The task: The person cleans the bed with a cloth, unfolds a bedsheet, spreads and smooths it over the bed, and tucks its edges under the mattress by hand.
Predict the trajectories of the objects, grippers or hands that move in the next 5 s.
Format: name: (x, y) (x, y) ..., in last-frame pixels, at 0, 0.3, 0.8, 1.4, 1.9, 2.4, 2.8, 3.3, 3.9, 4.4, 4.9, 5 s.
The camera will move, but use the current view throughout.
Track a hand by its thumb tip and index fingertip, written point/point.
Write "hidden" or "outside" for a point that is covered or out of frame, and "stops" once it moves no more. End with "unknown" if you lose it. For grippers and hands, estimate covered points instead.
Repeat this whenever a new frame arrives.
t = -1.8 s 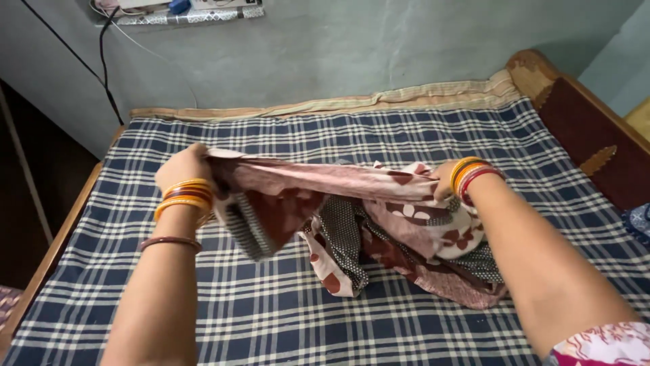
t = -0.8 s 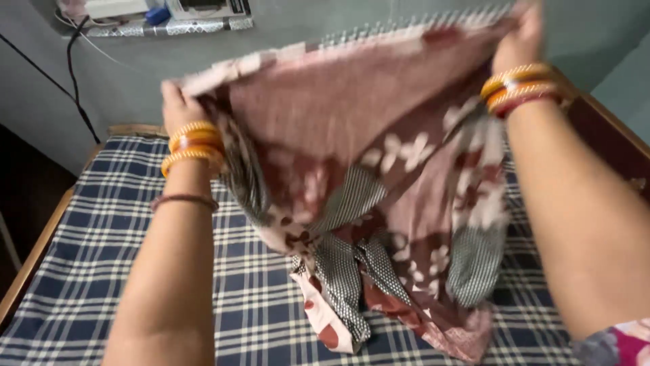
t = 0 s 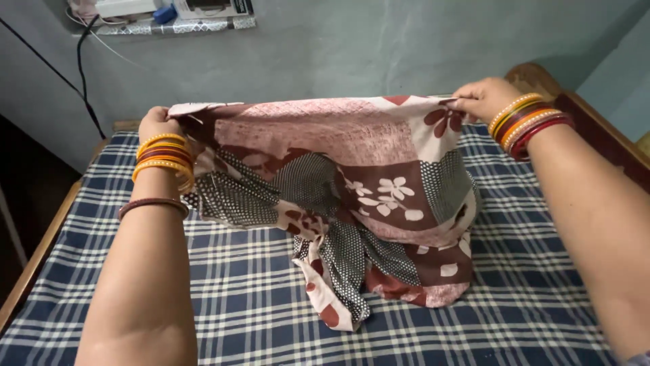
maroon and pink floral patchwork bedsheet: (340, 193) (339, 193) (337, 245) (356, 236) (354, 217) (353, 212) (351, 242) (345, 260) (347, 252) (367, 114) (359, 152) (359, 162)
left hand: (178, 115)/(182, 112) (204, 138)/(204, 131) (222, 205)/(227, 210) (322, 164)/(323, 157) (233, 130)/(227, 131) (232, 168)/(231, 167) (283, 242)/(278, 230) (301, 243)/(287, 218) (298, 229)/(294, 224) (276, 141)/(269, 138) (275, 187)/(272, 181) (263, 206)/(259, 194)
right hand: (457, 102)/(455, 102) (462, 139)/(468, 133) (434, 240)/(432, 227) (375, 210)/(365, 198) (498, 238)/(499, 223) (459, 206)/(459, 206) (434, 245)/(435, 219) (389, 257)/(403, 224) (396, 238)/(401, 228) (449, 127)/(448, 126) (467, 169)/(464, 164) (477, 188)/(475, 181)

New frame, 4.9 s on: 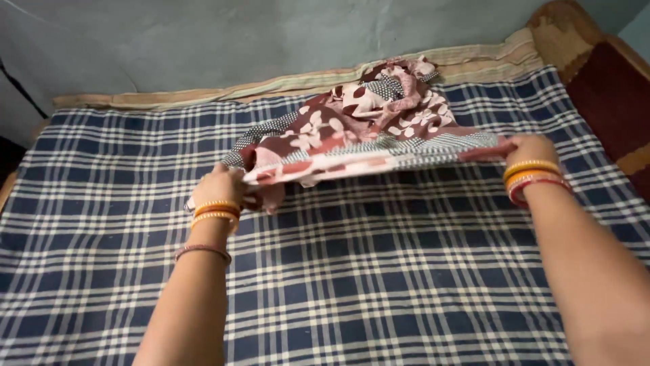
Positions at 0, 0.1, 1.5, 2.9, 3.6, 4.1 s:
maroon and pink floral patchwork bedsheet: (361, 132) (362, 145) (351, 197) (389, 242) (399, 249) (404, 258)
left hand: (246, 186)/(241, 176) (231, 212)/(225, 196) (131, 260)/(118, 248) (326, 232)/(304, 206) (304, 198)/(308, 187) (336, 174)/(341, 168)
right hand: (508, 152)/(503, 143) (519, 176)/(516, 165) (390, 254)/(381, 240) (319, 257)/(309, 210) (398, 217)/(379, 209) (390, 240)/(383, 213)

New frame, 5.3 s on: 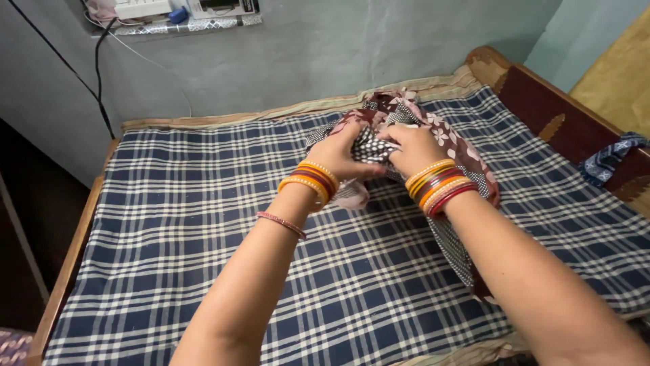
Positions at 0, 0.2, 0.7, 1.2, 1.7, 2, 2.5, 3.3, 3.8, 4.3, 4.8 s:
maroon and pink floral patchwork bedsheet: (411, 163) (404, 163) (404, 184) (393, 168) (383, 178) (361, 184) (333, 184) (337, 184) (318, 187) (290, 159) (299, 154)
left hand: (375, 168)/(363, 134) (347, 158)/(343, 132) (290, 112)/(291, 106) (244, 128)/(242, 119) (230, 178)/(229, 168) (205, 186)/(206, 175) (162, 204)/(173, 192) (168, 210)/(179, 204) (160, 220)/(169, 208) (139, 196)/(141, 195) (163, 202)/(171, 189)
right hand: (391, 149)/(379, 131) (386, 147)/(377, 138) (414, 153)/(404, 150) (363, 229)/(347, 219) (335, 249)/(326, 244) (289, 270)/(282, 261) (230, 268)/(234, 269) (269, 220)/(263, 213) (209, 253)/(197, 244) (173, 253)/(164, 245) (180, 253)/(178, 242)

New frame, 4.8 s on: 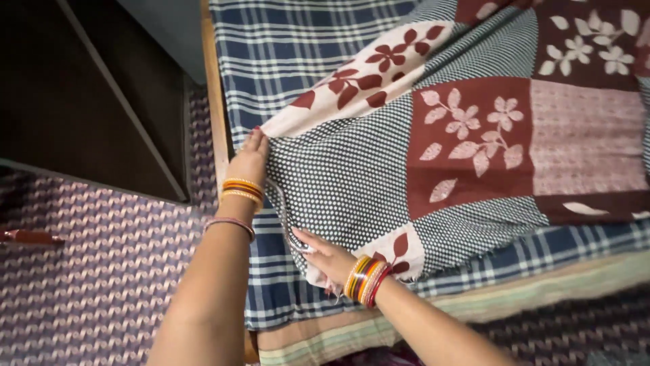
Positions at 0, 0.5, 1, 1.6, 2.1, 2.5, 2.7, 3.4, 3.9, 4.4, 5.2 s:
maroon and pink floral patchwork bedsheet: (498, 112) (473, 108) (479, 126) (460, 115) (477, 114) (488, 122) (474, 115) (483, 97) (492, 92) (484, 96) (486, 80)
left hand: (255, 155)/(264, 134) (257, 157)/(263, 138) (263, 165)/(266, 152) (318, 192)/(305, 164) (321, 194)/(305, 163) (313, 191)/(297, 165) (300, 187)/(289, 164) (434, 143)/(406, 125) (446, 143)/(421, 124) (447, 134)/(422, 119) (450, 132)/(423, 118)
right hand: (305, 254)/(293, 230) (296, 261)/(283, 237) (267, 297)/(259, 255) (378, 214)/(377, 191) (356, 216)/(362, 187) (461, 201)/(475, 179) (488, 190)/(512, 180) (558, 145)/(577, 136) (484, 132)/(483, 111) (474, 138)/(479, 117) (452, 126)/(447, 104)

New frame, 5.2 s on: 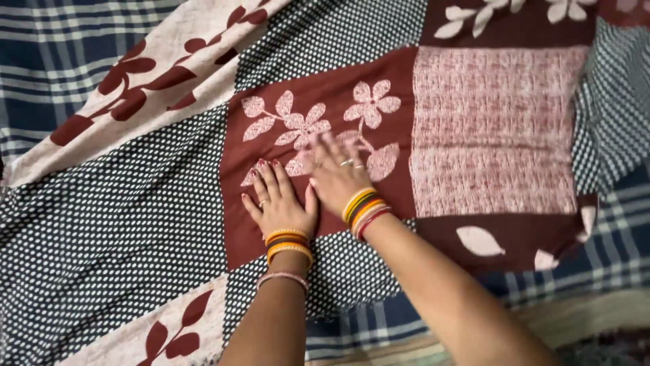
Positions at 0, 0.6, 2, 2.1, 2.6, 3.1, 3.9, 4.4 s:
maroon and pink floral patchwork bedsheet: (376, 112) (402, 112) (458, 138) (462, 134) (478, 106) (478, 105) (493, 154) (476, 180)
left hand: (310, 188)/(272, 163) (307, 186)/(274, 154) (503, 201)/(472, 176) (505, 199)/(475, 173) (492, 192)/(462, 165) (483, 186)/(456, 157) (497, 225)/(464, 194) (586, 301)/(577, 290)
right hand: (318, 176)/(315, 142) (521, 102)/(563, 91) (533, 195)/(549, 158) (533, 195)/(546, 158) (553, 160)/(539, 129) (502, 188)/(491, 151) (646, 254)/(640, 238) outside

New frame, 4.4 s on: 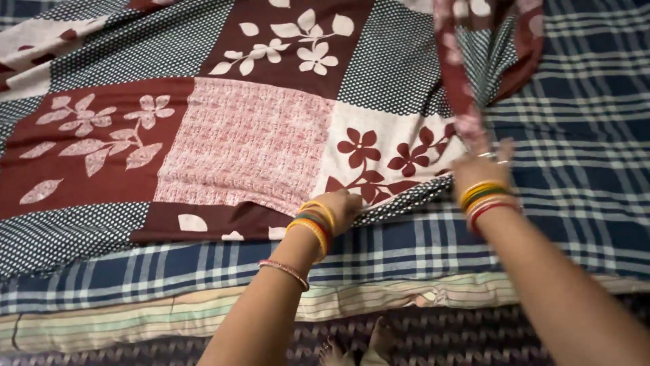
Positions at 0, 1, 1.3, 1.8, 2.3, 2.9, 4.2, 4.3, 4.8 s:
maroon and pink floral patchwork bedsheet: (249, 91) (248, 85) (252, 83) (241, 85) (252, 80) (261, 81) (286, 55) (286, 55) (287, 61)
left hand: (355, 211)/(358, 207) (301, 159)/(277, 140) (286, 157)/(258, 145) (280, 154)/(253, 143) (280, 157)/(255, 143) (299, 138)/(284, 128) (360, 102)/(342, 81) stops
right hand: (465, 174)/(460, 169) (428, 142)/(464, 123) (319, 173)/(309, 148) (391, 117)/(412, 95) (386, 131)/(393, 101) (436, 104)/(437, 85) (508, 105)/(542, 86) (470, 84)/(488, 62) (532, 74)/(576, 74)

